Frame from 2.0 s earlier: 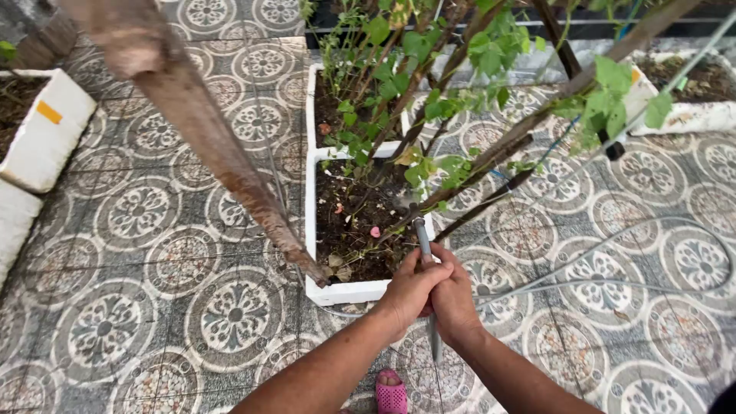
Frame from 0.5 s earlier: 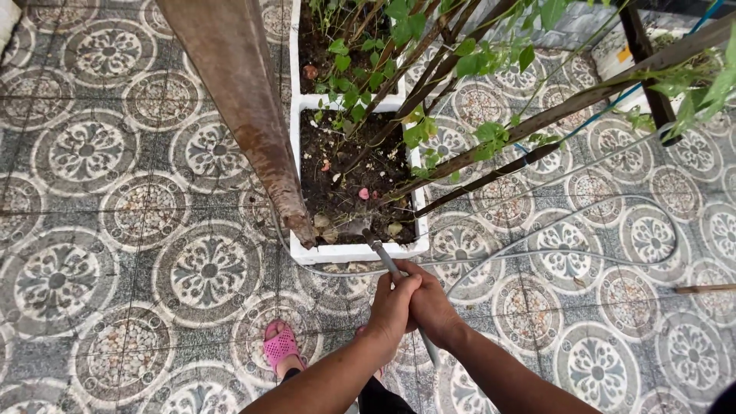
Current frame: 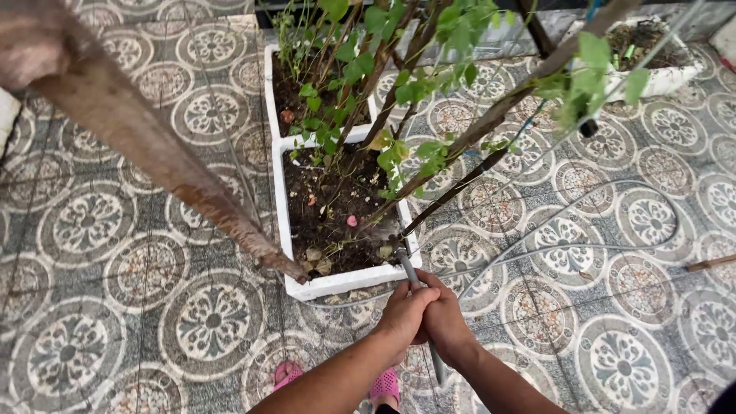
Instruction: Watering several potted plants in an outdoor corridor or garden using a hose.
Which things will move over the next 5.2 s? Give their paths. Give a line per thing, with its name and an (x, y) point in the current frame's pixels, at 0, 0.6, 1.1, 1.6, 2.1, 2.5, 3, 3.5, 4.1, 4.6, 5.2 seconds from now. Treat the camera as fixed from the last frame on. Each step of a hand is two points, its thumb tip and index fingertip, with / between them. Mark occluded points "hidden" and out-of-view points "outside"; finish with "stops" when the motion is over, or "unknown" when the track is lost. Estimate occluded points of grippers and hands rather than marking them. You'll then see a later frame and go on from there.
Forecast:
gray garden hose with nozzle: (409, 270) (421, 237) (379, 242) (383, 170) (371, 189) (393, 201) (388, 199) (397, 202) (437, 258) (452, 253) (442, 247)
left hand: (433, 289)/(429, 286) (450, 260)/(441, 252) (403, 269)/(396, 260) (407, 197)/(377, 178) (384, 211)/(373, 189) (400, 228)/(396, 205) (396, 224)/(399, 214) (407, 214)/(405, 217) (451, 275)/(443, 274) (493, 280)/(456, 258) (476, 275)/(454, 261)
right hand: (420, 287)/(409, 275) (425, 253)/(414, 241) (384, 262)/(377, 248) (379, 191)/(377, 177) (366, 204)/(369, 193) (384, 216)/(389, 207) (380, 213)/(380, 208) (397, 223)/(387, 215) (443, 284)/(431, 269) (459, 272)/(445, 262) (445, 262)/(433, 250)

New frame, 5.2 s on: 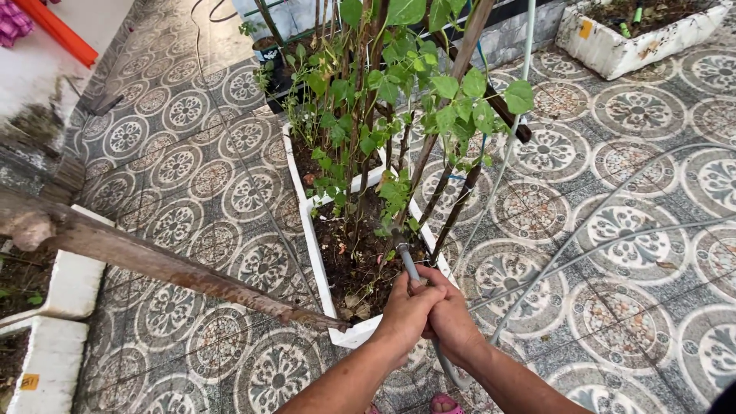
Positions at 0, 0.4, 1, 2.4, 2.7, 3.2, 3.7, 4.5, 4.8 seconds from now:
gray garden hose with nozzle: (411, 267) (399, 267) (370, 271) (349, 281) (352, 275) (366, 268) (372, 257) (394, 255) (369, 248)
left hand: (440, 289)/(429, 278) (427, 292)/(403, 274) (389, 292)/(384, 280) (361, 309)/(365, 299) (366, 301)/(367, 294) (381, 292)/(381, 280) (393, 278)/(389, 271) (417, 269)/(402, 258) (376, 298)/(376, 294)
right hand: (416, 281)/(407, 271) (407, 285)/(400, 275) (371, 285)/(366, 276) (349, 296)/(347, 285) (353, 288)/(350, 282) (366, 281)/(361, 272) (375, 272)/(369, 263) (404, 271)/(399, 258) (373, 260)/(367, 253)

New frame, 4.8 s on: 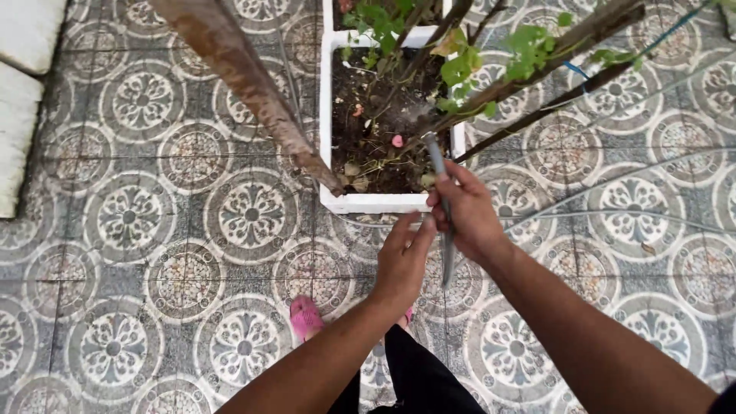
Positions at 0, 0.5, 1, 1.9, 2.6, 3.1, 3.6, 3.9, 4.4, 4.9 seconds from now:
gray garden hose with nozzle: (438, 163) (442, 150) (403, 90) outside outside outside outside outside outside outside
left hand: (430, 222)/(421, 214) (306, 302)/(309, 312) (165, 218)/(177, 219) outside/(306, 35) outside outside outside outside outside outside
right hand: (440, 178)/(431, 167) (441, 147)/(443, 140) (410, 68)/(402, 71) outside (255, 150)/(256, 153) outside outside outside outside outside

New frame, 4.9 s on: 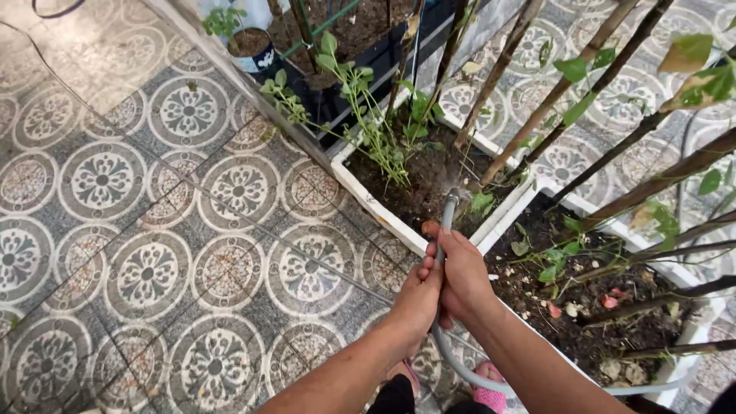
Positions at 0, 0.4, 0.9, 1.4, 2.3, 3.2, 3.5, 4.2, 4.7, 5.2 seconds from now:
gray garden hose with nozzle: (446, 221) (478, 192) (450, 107) (409, 76) (424, 92) (356, 62) (401, 97) (418, 136) (359, 91) (366, 23)
left hand: (438, 259)/(447, 274) (464, 228)/(464, 245) (446, 154)/(443, 161) (409, 118)/(408, 127) (410, 136)/(410, 139) (344, 91)/(345, 102) (382, 133)/(382, 139) (405, 180)/(405, 183) (353, 134)/(357, 136) (358, 72)/(361, 77)
right hand: (445, 229)/(428, 231) (476, 202)/(461, 201) (451, 116)/(435, 118) (410, 84)/(397, 89) (418, 93)/(421, 95) (355, 66)/(358, 68) (397, 102)/(401, 104) (416, 141)/(414, 143) (358, 92)/(361, 95) (363, 28)/(367, 33)

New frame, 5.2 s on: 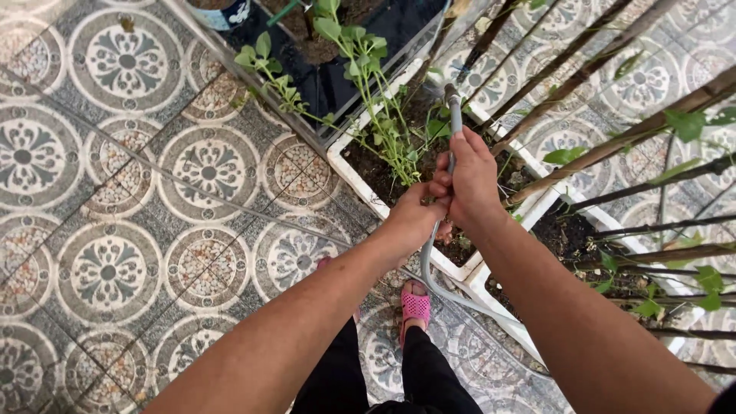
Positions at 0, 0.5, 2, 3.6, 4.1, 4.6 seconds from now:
gray garden hose with nozzle: (457, 121) (568, 179) (526, 185) (703, 308) outside outside
left hand: (448, 200)/(447, 197) (540, 240)/(531, 238) (496, 245)/(485, 239) (418, 361)/(414, 366) (351, 379)/(345, 376) (376, 354)/(368, 348)
right hand: (457, 134)/(454, 128) (567, 192)/(562, 192) (525, 194)/(522, 198) (712, 309)/(698, 304) unknown

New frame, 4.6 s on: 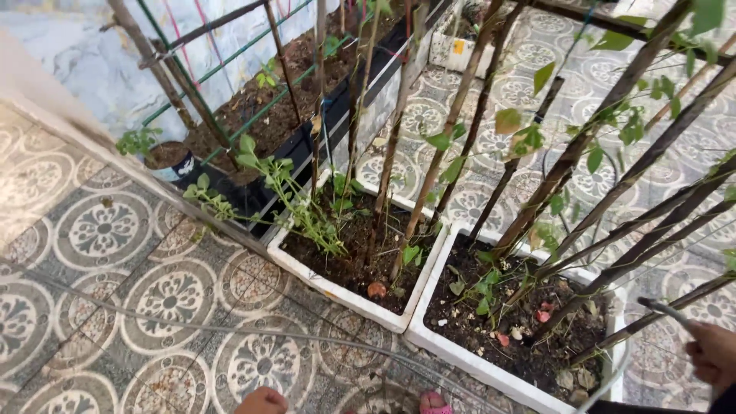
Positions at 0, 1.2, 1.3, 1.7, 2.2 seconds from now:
gray garden hose with nozzle: (679, 316) (650, 324) (644, 317) (555, 276) (631, 330)
left hand: (293, 405)/(288, 402) (360, 407)/(352, 405) (377, 406)/(369, 403) outside/(366, 412) outside
right hand: (697, 316)/(685, 319) (645, 328)/(644, 336) (637, 322)/(638, 329) (558, 283)/(550, 288) (627, 339)/(628, 346)

